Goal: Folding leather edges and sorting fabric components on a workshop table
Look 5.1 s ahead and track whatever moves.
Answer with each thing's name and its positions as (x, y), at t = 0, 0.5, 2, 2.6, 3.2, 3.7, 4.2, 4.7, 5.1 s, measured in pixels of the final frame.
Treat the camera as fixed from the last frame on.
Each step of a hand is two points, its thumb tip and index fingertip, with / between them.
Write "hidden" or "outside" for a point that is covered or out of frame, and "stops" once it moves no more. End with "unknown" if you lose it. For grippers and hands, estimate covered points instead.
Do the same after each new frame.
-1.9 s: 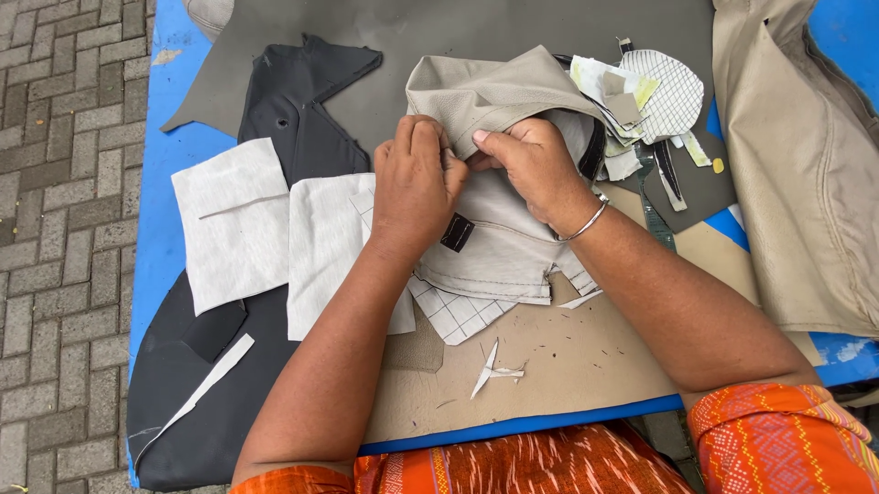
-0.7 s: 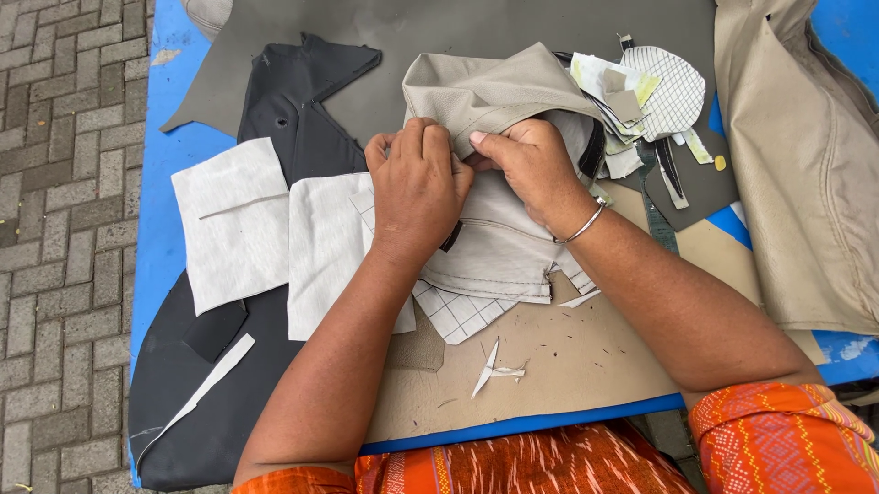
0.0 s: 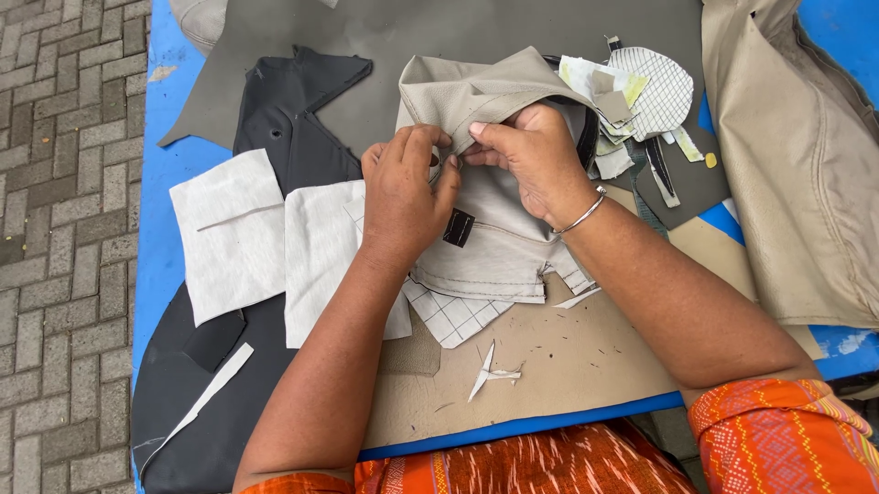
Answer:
left hand: (448, 159)/(444, 147) (451, 157)/(449, 154) (448, 159)/(446, 153) (442, 170)/(434, 162) (446, 174)/(436, 164) (451, 173)/(439, 171) (447, 175)/(440, 177) (450, 168)/(442, 157) (447, 176)/(437, 173)
right hand: (471, 131)/(468, 118) (464, 134)/(460, 115) (463, 134)/(460, 119) (468, 141)/(462, 122) (459, 153)/(451, 133) (457, 165)/(458, 142) (457, 157)/(467, 154) (456, 146)/(456, 129) (460, 159)/(466, 161)

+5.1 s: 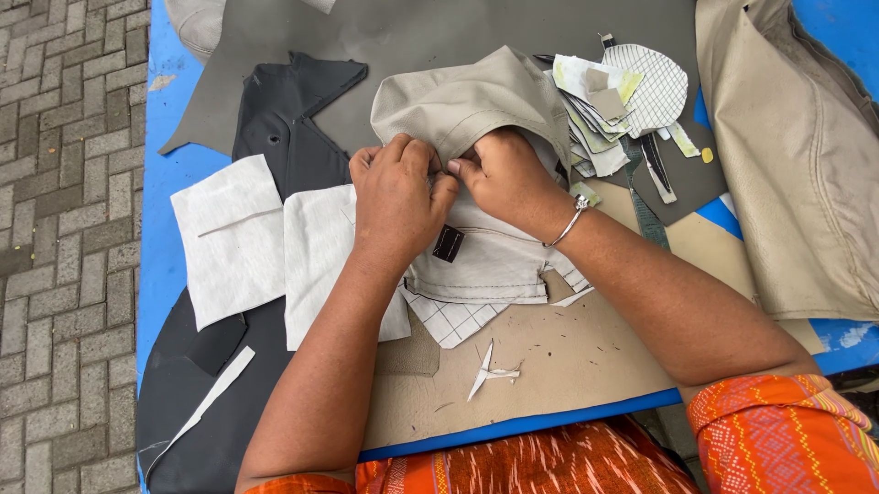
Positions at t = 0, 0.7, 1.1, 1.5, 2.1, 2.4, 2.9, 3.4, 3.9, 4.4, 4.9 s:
left hand: (443, 177)/(433, 174) (456, 179)/(438, 153) (448, 155)/(445, 154) (446, 167)/(436, 163) (462, 176)/(439, 151) (447, 159)/(443, 159) (440, 163)/(437, 181) (432, 158)/(439, 152) (439, 156)/(438, 154) (429, 148)/(435, 149) (435, 148)/(437, 147)
right hand: (456, 160)/(462, 161) (465, 146)/(474, 151) (462, 139)/(468, 136) (463, 152)/(474, 156) (467, 143)/(479, 151) (469, 144)/(479, 151) (474, 140)/(484, 146) (452, 138)/(458, 138) (452, 144)/(462, 150) (457, 145)/(448, 137) (451, 149)/(452, 140)

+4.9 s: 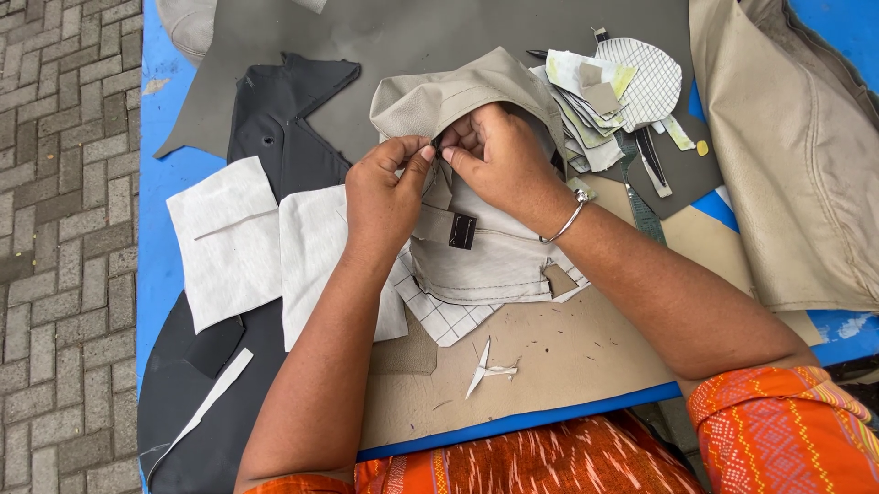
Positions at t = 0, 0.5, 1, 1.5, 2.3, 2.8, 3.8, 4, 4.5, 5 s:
left hand: (427, 145)/(430, 144) (436, 151)/(437, 149) (437, 153)/(441, 155) (429, 145)/(434, 147) (440, 150)/(440, 150) (436, 156)/(438, 128) (434, 163)/(428, 167) (438, 150)/(428, 153) (433, 151)/(430, 155) (425, 161)/(422, 165)
right hand: (444, 146)/(444, 136) (446, 148)/(453, 136) (459, 154)/(469, 141) (450, 154)/(456, 140) (447, 127)/(460, 140) (455, 114)/(452, 108) (452, 121)/(447, 115) (448, 118)/(445, 112) (445, 125)/(440, 130) (439, 135)/(432, 138)

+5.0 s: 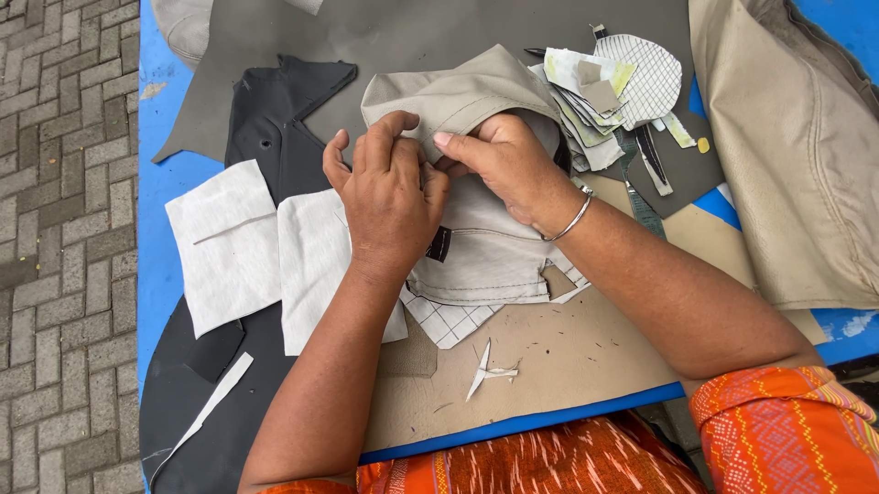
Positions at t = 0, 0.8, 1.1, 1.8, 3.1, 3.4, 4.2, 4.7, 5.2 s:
left hand: (422, 164)/(418, 169) (429, 164)/(423, 167) (437, 161)/(424, 154) (437, 161)/(435, 161) (440, 155)/(428, 154) (441, 154)/(428, 160) (429, 144)/(425, 152) (441, 154)/(426, 160) (436, 150)/(426, 153)

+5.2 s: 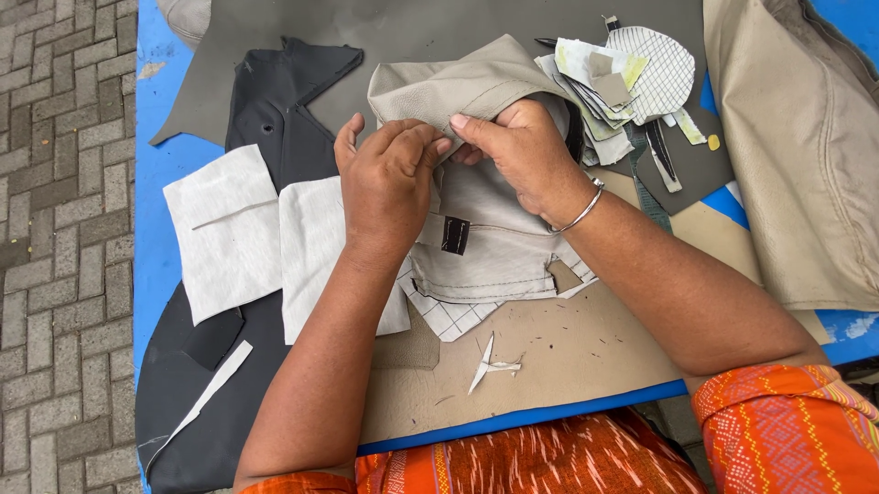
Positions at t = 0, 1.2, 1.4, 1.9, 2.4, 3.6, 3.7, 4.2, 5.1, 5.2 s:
left hand: (446, 138)/(435, 141) (449, 138)/(440, 137) (450, 142)/(441, 139) (447, 136)/(434, 140) (441, 150)/(432, 145) (441, 152)/(434, 146) (438, 150)/(428, 144) (460, 154)/(427, 124) (426, 133)/(432, 111) (433, 133)/(442, 115)
right hand: (451, 118)/(449, 130) (457, 112)/(453, 128) (454, 117)/(452, 133) (448, 116)/(444, 130) (445, 125)/(442, 135) (452, 124)/(448, 132) (449, 119)/(445, 131) (451, 132)/(449, 139) (446, 134)/(455, 109) (473, 115)/(463, 109)

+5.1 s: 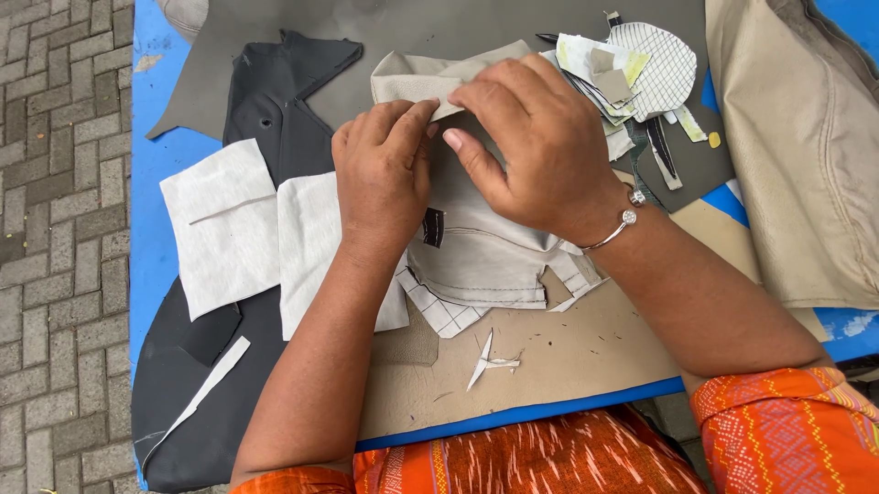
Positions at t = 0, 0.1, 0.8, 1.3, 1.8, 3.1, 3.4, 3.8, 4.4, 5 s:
beige leather cover with gray lining: (478, 159) (482, 152) (490, 143) (492, 157) stops
left hand: (427, 124)/(433, 102) (433, 124)/(443, 105) (440, 120)/(438, 150) (452, 137)/(460, 155) (451, 139)/(452, 161) (453, 149)/(457, 159) stops
right hand: (447, 124)/(456, 98) (474, 105)/(464, 99) (462, 121)/(475, 129) (473, 112)/(471, 112) (475, 120)/(462, 106) (475, 144)/(452, 116) (474, 144)/(448, 108) (479, 138)/(455, 110) (481, 141)/(453, 109) (479, 136)/(457, 100)

